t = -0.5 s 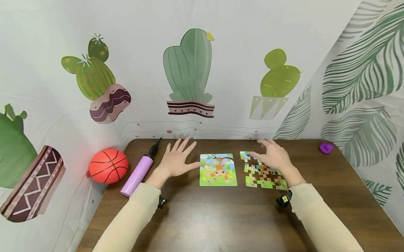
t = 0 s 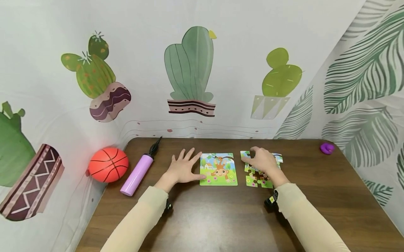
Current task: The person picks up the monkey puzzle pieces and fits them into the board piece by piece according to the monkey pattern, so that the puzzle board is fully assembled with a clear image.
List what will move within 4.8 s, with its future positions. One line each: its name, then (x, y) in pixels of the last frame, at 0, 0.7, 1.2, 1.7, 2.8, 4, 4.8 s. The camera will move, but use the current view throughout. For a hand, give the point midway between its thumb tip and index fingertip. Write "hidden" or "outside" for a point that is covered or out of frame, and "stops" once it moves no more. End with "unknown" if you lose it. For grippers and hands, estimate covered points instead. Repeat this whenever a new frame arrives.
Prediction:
blue corner puzzle piece with leaves: (245, 155) (245, 155) (245, 154) (244, 154) (211, 158) (209, 158) (206, 158)
right hand: (248, 154) (247, 154) (247, 154) (247, 152) (216, 156) (216, 156) (266, 153)

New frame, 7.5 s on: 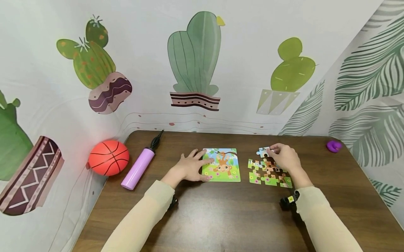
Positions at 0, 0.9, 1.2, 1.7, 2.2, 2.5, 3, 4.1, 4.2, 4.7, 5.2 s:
blue edge puzzle piece with monkey tail: (263, 152) (247, 150) (231, 153) (219, 154) stops
right hand: (270, 151) (254, 149) (239, 152) (227, 152) (226, 153) (227, 153) (235, 151) (283, 153) (283, 153) (283, 154) (287, 153)

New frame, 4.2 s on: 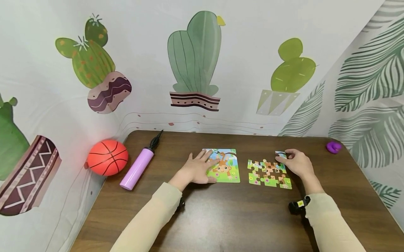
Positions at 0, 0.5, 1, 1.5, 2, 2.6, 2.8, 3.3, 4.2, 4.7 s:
blue corner puzzle piece with branch: (281, 155) (281, 155) (281, 157) (282, 154) (264, 152) (237, 154) (232, 155) stops
right hand: (283, 154) (283, 155) (286, 154) (288, 151) (270, 148) (242, 151) (236, 151) (232, 152) (242, 150) (258, 161)

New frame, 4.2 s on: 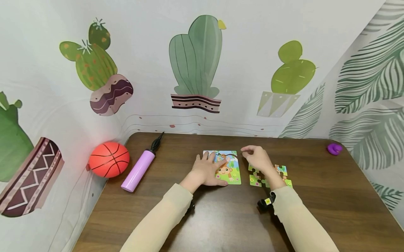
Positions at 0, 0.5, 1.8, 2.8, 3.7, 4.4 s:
green edge puzzle piece with house: (251, 168) (251, 168) (254, 167) (254, 166) (253, 166) (242, 166)
left hand: (228, 171) (230, 171) (235, 171) (226, 173) (209, 173) unknown
right hand: (243, 152) (259, 162) (258, 167) (258, 166) (259, 164) (247, 163)

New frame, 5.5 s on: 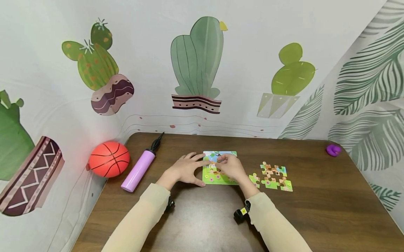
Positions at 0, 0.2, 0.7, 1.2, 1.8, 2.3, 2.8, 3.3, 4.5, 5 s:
orange monkey puzzle piece: (266, 169) (266, 169) (266, 169) (266, 169) (266, 169) (266, 168) (266, 167) (266, 167) (266, 166) (258, 164)
right hand: (217, 163) (216, 163) (221, 163) (239, 162) (267, 165) (268, 167) (267, 169) (267, 170) (270, 162) (262, 161)

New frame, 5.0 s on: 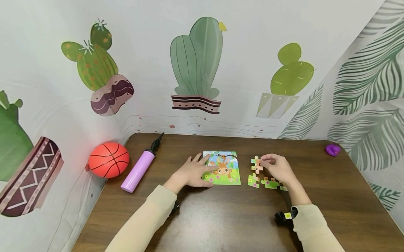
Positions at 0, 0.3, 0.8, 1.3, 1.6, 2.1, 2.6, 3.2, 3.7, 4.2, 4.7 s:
orange monkey puzzle piece: (258, 165) (245, 165) (227, 168) (224, 168) stops
right hand: (261, 161) (249, 162) (230, 163) (227, 163) (227, 162) (224, 163) (226, 163) (243, 159) (273, 162) (282, 170) (283, 171)

